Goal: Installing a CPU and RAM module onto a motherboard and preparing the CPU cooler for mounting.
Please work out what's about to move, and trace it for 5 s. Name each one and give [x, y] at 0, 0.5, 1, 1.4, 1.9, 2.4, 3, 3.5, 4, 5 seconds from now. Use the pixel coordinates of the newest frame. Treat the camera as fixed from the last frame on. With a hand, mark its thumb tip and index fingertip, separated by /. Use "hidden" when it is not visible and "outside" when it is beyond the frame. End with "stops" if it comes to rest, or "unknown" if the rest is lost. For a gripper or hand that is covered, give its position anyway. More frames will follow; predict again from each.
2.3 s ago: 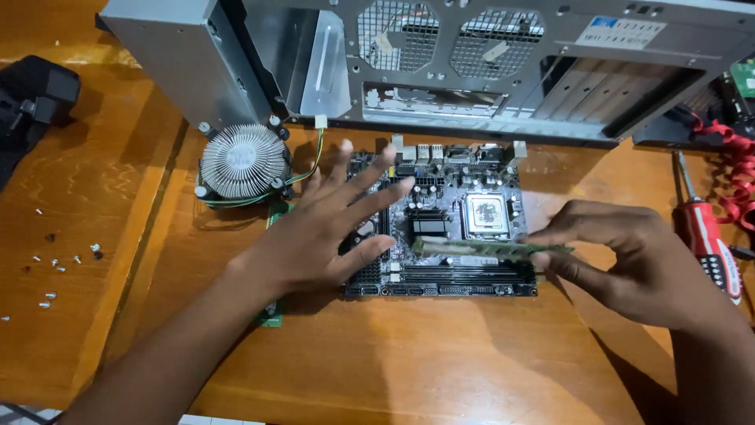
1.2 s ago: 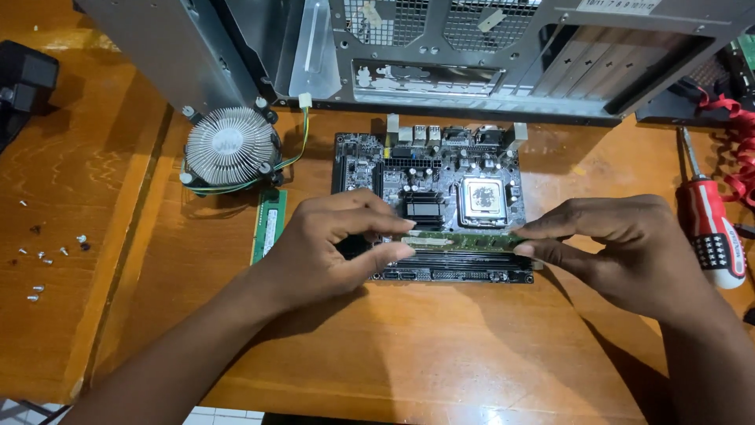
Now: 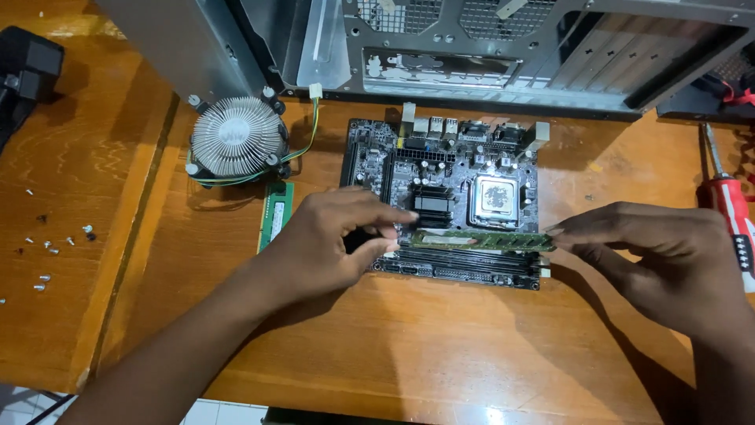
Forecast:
green RAM stick with dark chips: [481, 240] [468, 242] [471, 242] [473, 243] [473, 244] [476, 243] [473, 252] [474, 259] [470, 258] [467, 254]
left hand: [393, 242]/[415, 215] [393, 227]/[409, 216] [408, 242]/[413, 234] [406, 241]/[412, 234] [404, 244]/[411, 236] [404, 242]/[411, 236] [406, 247]/[409, 247] [424, 241]/[388, 176] [420, 238]/[341, 143] [422, 237]/[338, 149]
right hand: [572, 248]/[554, 241] [552, 259]/[537, 242] [554, 259]/[536, 244] [559, 253]/[535, 246] [550, 259]/[539, 252] [545, 261]/[539, 241] [538, 259]/[534, 255] [532, 261]/[534, 243] [523, 252]/[536, 208] [515, 255]/[531, 192]

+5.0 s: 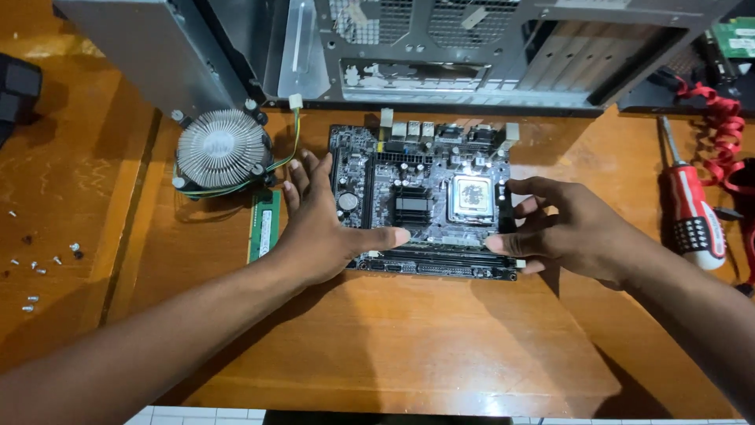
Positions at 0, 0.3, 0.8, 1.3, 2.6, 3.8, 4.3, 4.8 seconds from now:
green RAM stick with white label: [264, 236] [264, 236] [264, 236] [264, 236] [264, 236] [433, 208] [526, 185] [463, 262]
left hand: [403, 233]/[320, 154] [403, 231]/[320, 153] [402, 231]/[321, 152] [403, 230]/[317, 155] [292, 407]/[287, 280] [343, 196]/[332, 182] [540, 222]/[546, 194] [522, 277]/[529, 191]
right hand: [492, 244]/[504, 185] [493, 242]/[505, 189] [492, 245]/[507, 189] [494, 234]/[502, 178] [624, 149]/[608, 164] [501, 236]/[482, 215] [531, 231]/[537, 255] [531, 227]/[534, 169]

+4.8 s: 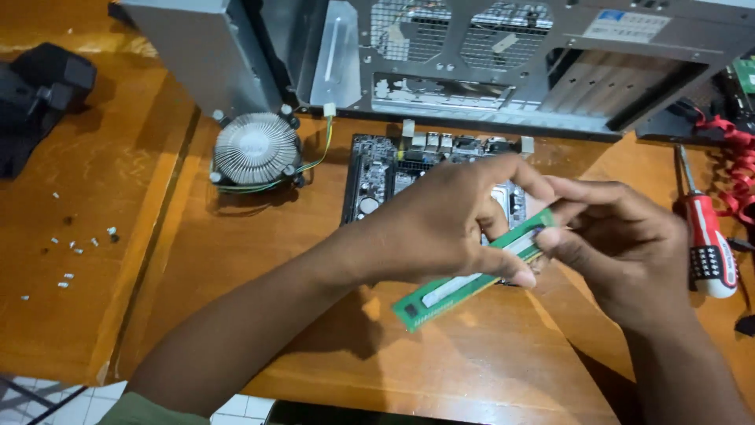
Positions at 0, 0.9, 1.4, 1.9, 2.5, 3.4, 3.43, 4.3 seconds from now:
green RAM stick with white label: [475, 270] [491, 201] [475, 245] [470, 254] [469, 255] [466, 258] stops
left hand: [531, 288]/[542, 208] [408, 190]/[409, 173] [403, 239]/[411, 236] [405, 249]/[412, 244] [406, 252]/[412, 248] [400, 255]/[409, 252] [400, 255]/[409, 252] [425, 245]/[410, 155]
right hand: [542, 243]/[549, 188] [566, 219]/[569, 185] [537, 265]/[541, 257] [532, 272]/[535, 263] [534, 276]/[531, 263] [542, 268]/[526, 263] [542, 269]/[526, 262] [525, 263]/[535, 190]

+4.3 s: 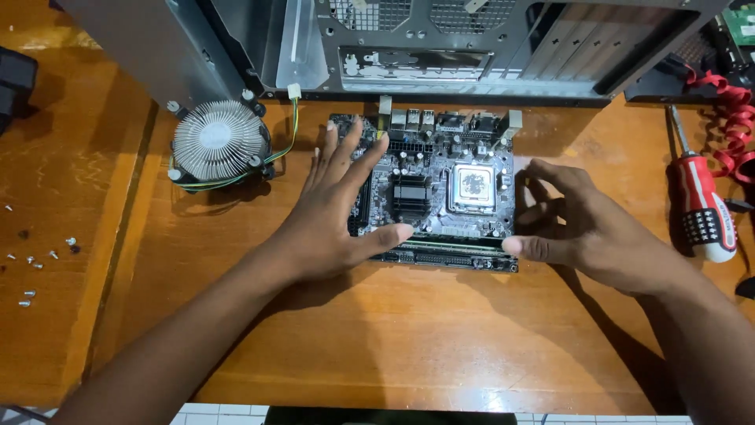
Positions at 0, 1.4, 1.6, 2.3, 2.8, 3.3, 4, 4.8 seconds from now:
left hand: [407, 234]/[386, 137] [411, 236]/[390, 152] [412, 238]/[389, 149] [413, 240]/[384, 143] [414, 240]/[379, 136] [415, 242]/[381, 140] [414, 241]/[390, 159] [412, 245]/[386, 164]
right hand: [514, 244]/[522, 166] [504, 243]/[508, 148] stops

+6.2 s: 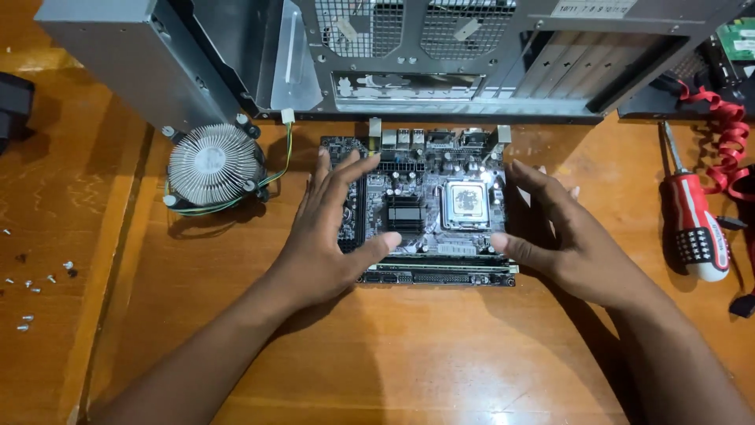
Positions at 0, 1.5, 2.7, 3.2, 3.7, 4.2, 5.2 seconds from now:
black motherboard: [414, 209] [417, 209] [417, 211] [417, 211] [415, 212] [414, 212] [410, 235]
left hand: [395, 239]/[378, 159] [380, 228]/[340, 142] [361, 281]/[363, 241] [400, 337]/[379, 255] [414, 341]/[399, 256] [389, 332]/[403, 257] [350, 324]/[352, 263]
right hand: [497, 242]/[510, 163] [506, 232]/[511, 156] [567, 250]/[551, 236] [502, 320]/[512, 250] [503, 319]/[517, 255] [502, 318]/[516, 258] [506, 311]/[507, 272]

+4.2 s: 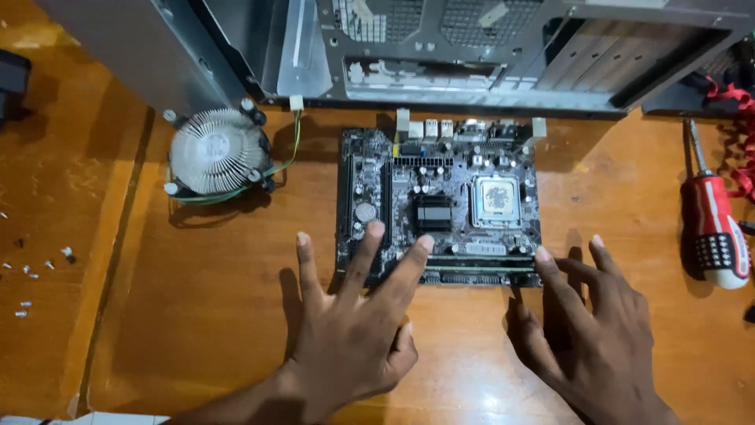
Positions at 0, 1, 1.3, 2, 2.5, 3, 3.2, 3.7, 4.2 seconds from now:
round finned CPU cooler: [217, 150] [217, 150] [217, 150] [231, 164] [229, 162] [633, 22] [622, 27] [579, 26] [530, 64]
black motherboard: [439, 207] [435, 231] [435, 228] [443, 224] stops
left hand: [409, 330]/[426, 253] [369, 320]/[373, 258] [321, 296]/[316, 218] [265, 225]/[258, 92] [273, 227]/[230, 75] [490, 220]/outside [516, 192]/outside [556, 33]/outside [514, 54]/[496, 39]
right hand: [522, 317]/[540, 256] [528, 311]/[531, 271] [542, 293]/[543, 255] [620, 240]/[638, 185] [644, 228]/[667, 177] [624, 224]/[622, 69] [610, 143]/[606, 61] [602, 104]/[587, 21] [566, 122]/[548, 45]

